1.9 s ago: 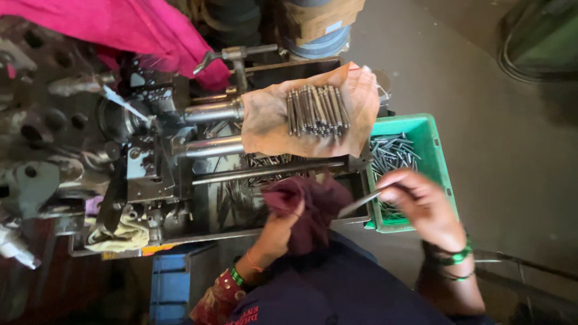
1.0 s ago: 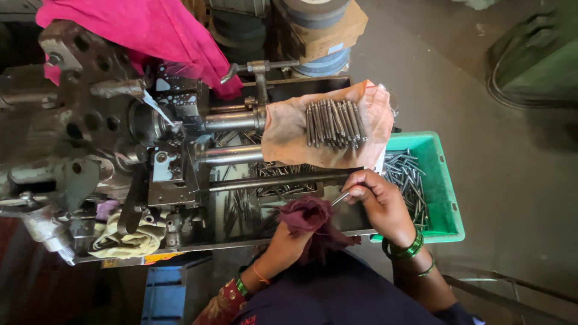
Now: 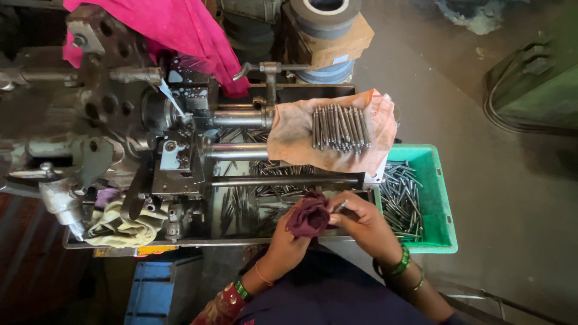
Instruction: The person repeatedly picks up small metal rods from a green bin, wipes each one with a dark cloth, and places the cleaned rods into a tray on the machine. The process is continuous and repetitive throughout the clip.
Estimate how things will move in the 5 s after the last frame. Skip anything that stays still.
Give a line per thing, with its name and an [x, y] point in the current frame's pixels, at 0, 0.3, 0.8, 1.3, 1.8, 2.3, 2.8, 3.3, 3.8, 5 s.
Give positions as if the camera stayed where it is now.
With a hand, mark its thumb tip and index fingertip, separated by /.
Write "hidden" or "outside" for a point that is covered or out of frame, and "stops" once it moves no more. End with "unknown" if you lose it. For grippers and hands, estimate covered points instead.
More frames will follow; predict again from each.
maroon wiping cloth: [309, 217] [306, 226] [285, 229] [277, 224] [296, 226] [304, 231] [318, 226] [338, 205] [325, 209] [270, 189]
small steel rod: [340, 207] [337, 193] [346, 120] hidden hidden hidden hidden hidden hidden hidden
small steel rod: hidden hidden hidden hidden hidden hidden hidden [413, 205] [331, 205] [297, 203]
small steel rod: hidden hidden hidden hidden hidden hidden hidden [411, 211] [327, 212] [295, 207]
left hand: [315, 227]/[318, 206] [310, 232]/[313, 208] [291, 236]/[296, 218] [283, 229]/[280, 213] [304, 233]/[304, 218] [313, 239]/[311, 226] [321, 220]/[318, 210] [317, 192]/[337, 187] [327, 202]/[339, 198] [265, 184]/[271, 176]
right hand: [330, 219]/[328, 214] [332, 200]/[331, 199] [349, 110]/[359, 96] [431, 140]/[430, 136] [397, 162]/[398, 157] [428, 157]/[427, 151] [416, 174]/[418, 171] [425, 201]/[422, 197] [344, 230]/[362, 177] [312, 237]/[292, 217]

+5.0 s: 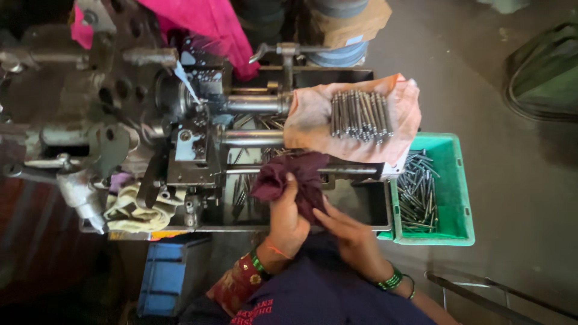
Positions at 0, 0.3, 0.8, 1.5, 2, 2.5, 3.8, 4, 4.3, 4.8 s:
maroon wiping cloth: [294, 181] [308, 182] [288, 185] [215, 204] [191, 226] [194, 211] [192, 207] [193, 207] [196, 209] [206, 200]
small steel rod: [322, 195] [313, 194] [303, 197] [224, 140] [167, 99] [151, 94] [149, 92] [144, 92] [135, 94] hidden
small steel rod: [319, 200] [311, 198] [301, 200] hidden hidden hidden hidden hidden hidden hidden
left hand: [289, 176]/[294, 167] [296, 181]/[296, 172] [288, 181]/[289, 173] [228, 221]/[220, 191] [182, 230]/[187, 221] [178, 222]/[185, 216] [183, 219]/[182, 213] [182, 219]/[181, 213] [180, 222]/[184, 213] [213, 202]/[211, 182]
right hand: [336, 231]/[317, 211] [354, 201]/[353, 189] [314, 208]/[310, 197] [234, 161]/[231, 151] [167, 97]/[173, 95] [150, 95]/[152, 91] [163, 95]/[163, 82] [157, 95]/[156, 82] [154, 112]/[156, 89] [246, 159]/[245, 144]

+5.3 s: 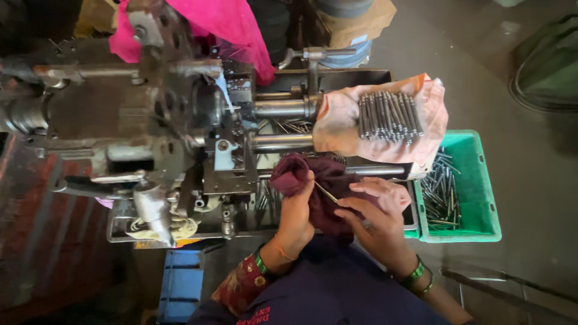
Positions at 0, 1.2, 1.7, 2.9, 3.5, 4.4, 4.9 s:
maroon wiping cloth: [316, 188] [333, 214] [364, 192] [390, 210] [404, 210] [366, 219] [392, 210]
small steel rod: [327, 193] [405, 103] hidden hidden hidden hidden hidden
small steel rod: hidden hidden hidden hidden hidden [470, 162] [464, 225]
small steel rod: hidden hidden hidden hidden hidden [472, 164] [473, 228]
left hand: [309, 175]/[309, 169] [324, 197]/[326, 186] [352, 183]/[362, 177] [381, 240]/[391, 212] [390, 213]/[400, 208] [357, 224]/[360, 218] [381, 208]/[385, 197]
right hand: [339, 212]/[344, 199] [393, 97]/[396, 92] [430, 176]/[448, 147] [495, 219]/[490, 213] [510, 203]/[509, 204] [471, 147]/[471, 149] [478, 211]/[477, 207]

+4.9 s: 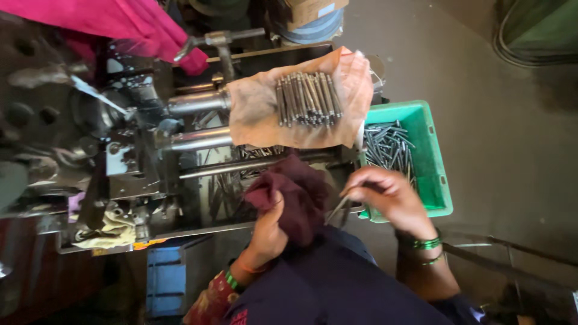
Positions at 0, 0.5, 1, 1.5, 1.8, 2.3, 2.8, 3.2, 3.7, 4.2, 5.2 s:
maroon wiping cloth: [291, 197] [277, 207] [258, 206] [257, 215] [253, 212] [237, 206] [226, 203] [229, 203] [235, 211] [232, 221] [133, 237]
small steel rod: [338, 209] [282, 205] hidden hidden hidden hidden [265, 167] [214, 185] [227, 189] [217, 184] [191, 174]
small steel rod: [346, 211] [286, 207] hidden hidden hidden hidden [262, 171] [220, 186] [234, 190] hidden hidden
left hand: [278, 197]/[285, 184] [268, 198]/[278, 189] [252, 205]/[255, 189] [251, 209]/[258, 199] [248, 207]/[253, 199] [232, 208]/[232, 197] [209, 197]/[211, 189] [225, 204]/[229, 190] [233, 209]/[225, 188] [228, 221]/[223, 207] [134, 250]/[125, 235]
right hand: [352, 192]/[350, 189] [285, 184]/[289, 181] [252, 201]/[251, 187] [252, 192]/[251, 188] [260, 186]/[261, 186] [262, 201]/[257, 192] [281, 186]/[283, 178] [227, 233]/[218, 225] [238, 233]/[231, 210] [236, 216]/[232, 201] [196, 167]/[184, 168]

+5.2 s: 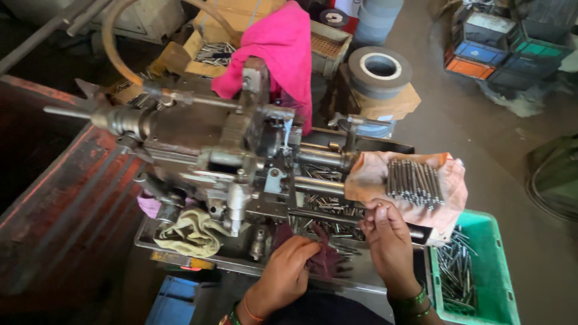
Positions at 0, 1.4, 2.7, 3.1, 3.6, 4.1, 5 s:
maroon wiping cloth: [314, 251] hidden [274, 231] [269, 223] [267, 223] [269, 234] [342, 243]
small steel rod: [376, 213] [260, 133] [287, 131] [273, 136] [259, 129] hidden hidden
left hand: [304, 263]/[316, 246] [272, 249]/[281, 240] [267, 249]/[272, 240] [265, 250]/[270, 241] [262, 247]/[269, 238] [260, 241]/[263, 221] [339, 246]/[335, 226]
right hand: [383, 209]/[371, 207] [260, 134]/[266, 134] [298, 131]/[296, 127] [288, 137]/[283, 132] [275, 135]/[265, 123] [295, 183]/[298, 168] [359, 227]/[352, 223]

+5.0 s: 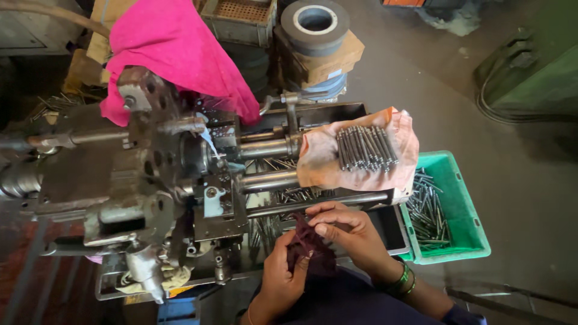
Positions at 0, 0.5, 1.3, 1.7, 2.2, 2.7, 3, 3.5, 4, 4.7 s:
maroon wiping cloth: [310, 247] [332, 248] [350, 255] [376, 252] [396, 253] [417, 252] [421, 252] [414, 250] [421, 253] [413, 253]
small steel rod: [312, 226] [378, 192] hidden hidden hidden hidden hidden hidden hidden hidden
left hand: [307, 252]/[298, 230] [331, 252]/[320, 231] [350, 261]/[338, 240] [378, 258]/[365, 237] [397, 258]/[381, 240] [418, 256]/[403, 237] [422, 257]/[407, 238] [416, 254]/[400, 236] [423, 258]/[406, 239] [415, 257]/[398, 239]
right hand: [321, 229]/[313, 226] [397, 182]/[394, 177] [431, 137]/[430, 125] [454, 166]/[457, 157] [437, 172]/[437, 172] [467, 154]/[462, 156] [447, 170]/[442, 165] [452, 190]/[454, 190] [452, 179]/[451, 177] [483, 160]/[481, 162]

